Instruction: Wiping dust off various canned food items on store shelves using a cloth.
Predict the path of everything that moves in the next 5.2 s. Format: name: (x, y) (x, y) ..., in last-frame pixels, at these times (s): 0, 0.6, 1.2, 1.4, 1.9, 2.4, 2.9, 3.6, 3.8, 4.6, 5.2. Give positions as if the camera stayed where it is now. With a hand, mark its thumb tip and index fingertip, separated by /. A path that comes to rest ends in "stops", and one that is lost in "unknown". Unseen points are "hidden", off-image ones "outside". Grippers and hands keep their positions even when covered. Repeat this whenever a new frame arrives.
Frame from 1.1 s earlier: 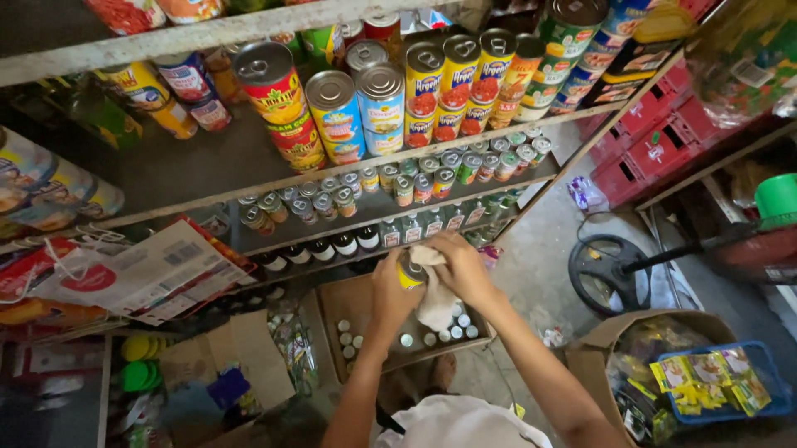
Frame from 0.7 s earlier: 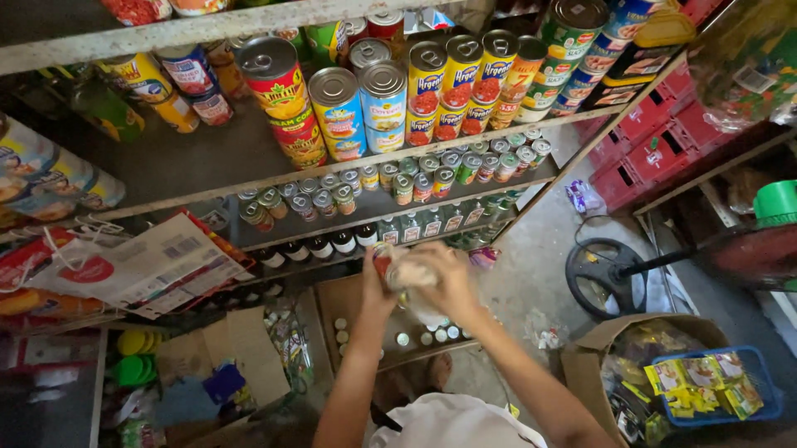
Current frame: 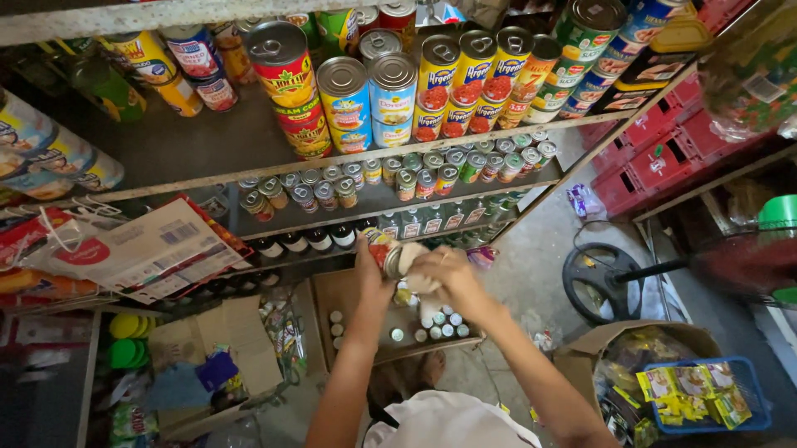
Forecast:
yellow Argentina corned beef can: (385, 254) (383, 242) (403, 236) (410, 252) (411, 242) (404, 242) (400, 240) (420, 249) (420, 250) (412, 233) (375, 221)
beige wiping cloth: (421, 276) (402, 259) (399, 239) (415, 212) (423, 206) (418, 207) (415, 209) (419, 210) (423, 209) (425, 262) (415, 259)
left hand: (360, 235)/(385, 233) (365, 232)/(390, 231) (403, 253)/(392, 228) (424, 266)/(399, 229) (412, 253)/(405, 229) (393, 227)/(404, 221) (392, 225)/(401, 219) (399, 227)/(414, 222) (405, 227)/(411, 219) (398, 214)/(411, 207) (357, 213)/(373, 207)
right hand: (436, 285)/(410, 271) (429, 280)/(401, 266) (409, 266)/(393, 233) (414, 233)/(406, 205) (426, 221)/(427, 187) (421, 218)/(415, 203) (415, 224)/(413, 202) (430, 205)/(425, 214) (428, 211)/(425, 209) (429, 221)/(427, 191) (393, 242)/(399, 211)

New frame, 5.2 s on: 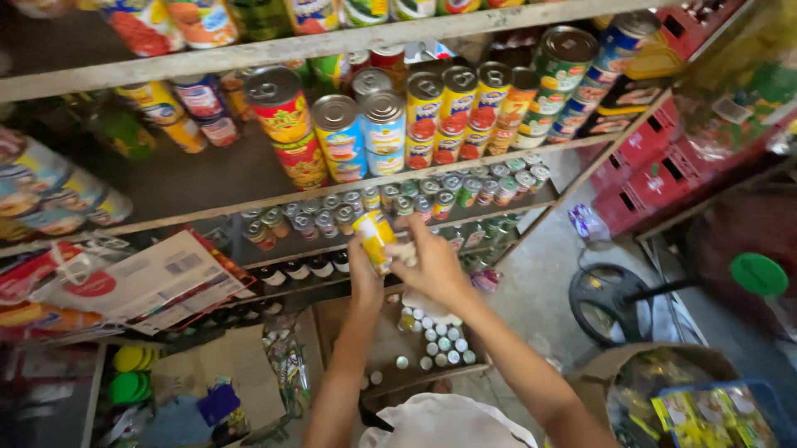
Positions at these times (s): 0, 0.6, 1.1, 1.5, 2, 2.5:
yellow Argentina corned beef can: (377, 241) (229, 136) outside outside outside outside
beige wiping cloth: (415, 276) (301, 233) (203, 152) (251, 146) stops
left hand: (360, 233)/(375, 227) (249, 177)/(168, 113) outside outside outside outside
right hand: (394, 261)/(399, 231) (247, 187)/(251, 129) (74, 14)/outside (134, 40)/outside (142, 43)/outside (152, 48)/outside

